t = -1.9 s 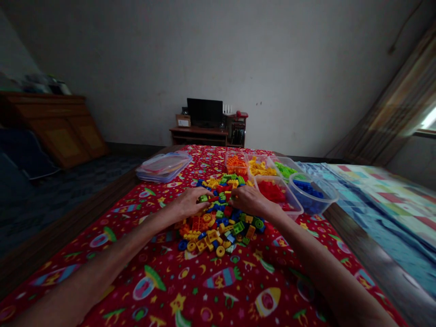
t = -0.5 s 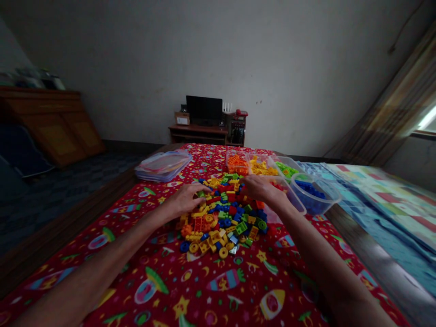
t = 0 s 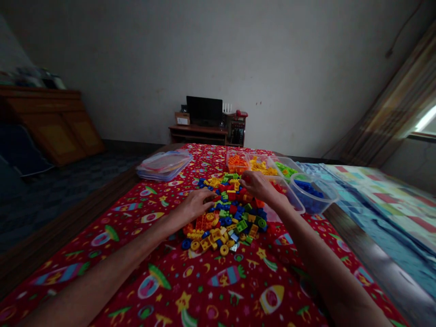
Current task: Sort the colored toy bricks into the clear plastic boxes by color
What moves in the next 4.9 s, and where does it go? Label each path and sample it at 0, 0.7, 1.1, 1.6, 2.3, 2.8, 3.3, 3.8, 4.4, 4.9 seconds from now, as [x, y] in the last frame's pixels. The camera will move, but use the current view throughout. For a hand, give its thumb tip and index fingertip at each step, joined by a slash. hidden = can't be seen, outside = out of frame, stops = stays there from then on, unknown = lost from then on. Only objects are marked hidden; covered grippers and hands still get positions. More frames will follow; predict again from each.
small red brick: hidden hidden [229, 189] [232, 190] [249, 176] [261, 175] hidden hidden hidden hidden
round orange brick: [211, 217] [211, 217] [211, 217] [211, 217] [211, 217] [211, 217] hidden hidden [211, 210] [244, 154]
left hand: [213, 202]/[217, 198] [215, 194]/[217, 188] [217, 195]/[218, 187] [218, 193]/[221, 188] [200, 187]/[204, 186] [199, 187]/[204, 188] stops
right hand: [241, 181]/[241, 184] [235, 194]/[230, 191] [231, 191]/[227, 187] [231, 192]/[234, 195] [249, 180]/[248, 179] [264, 176]/[261, 178] [199, 237]/[200, 232] [201, 225]/[205, 223] [214, 216]/[211, 216] [244, 155]/[238, 150]

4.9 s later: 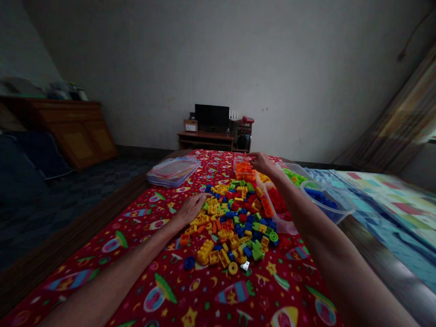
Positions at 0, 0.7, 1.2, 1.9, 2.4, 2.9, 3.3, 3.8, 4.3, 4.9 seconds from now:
orange toy brick: hidden hidden hidden hidden [223, 199] [224, 199] [227, 192] [251, 159] hidden hidden
left hand: [208, 195]/[213, 197] [203, 194]/[205, 188] [205, 196]/[209, 190] [201, 193]/[204, 186] [203, 194]/[208, 192] [204, 195]/[209, 195] [204, 195]/[210, 196] [204, 195]/[210, 197] [199, 194]/[201, 186] [199, 194]/[202, 188]
right hand: [252, 162]/[246, 157] [220, 199]/[217, 189] [225, 184]/[225, 185] [212, 198]/[210, 196] [228, 197]/[227, 196] [226, 197]/[226, 196] [231, 190]/[234, 196] [252, 159]/[252, 162] [211, 186]/[207, 188] [227, 186]/[216, 186]

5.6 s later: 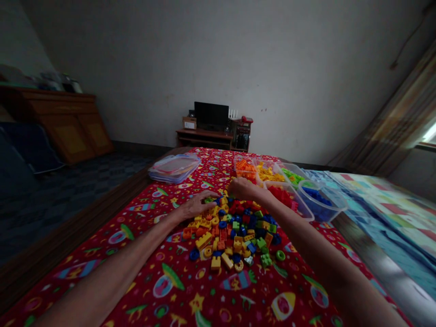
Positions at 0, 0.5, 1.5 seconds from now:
left hand: [217, 203]/[220, 198] [218, 192]/[219, 189] [232, 195]/[231, 185]
right hand: [234, 193]/[229, 196] [244, 196]/[237, 196] [231, 198]/[228, 194]

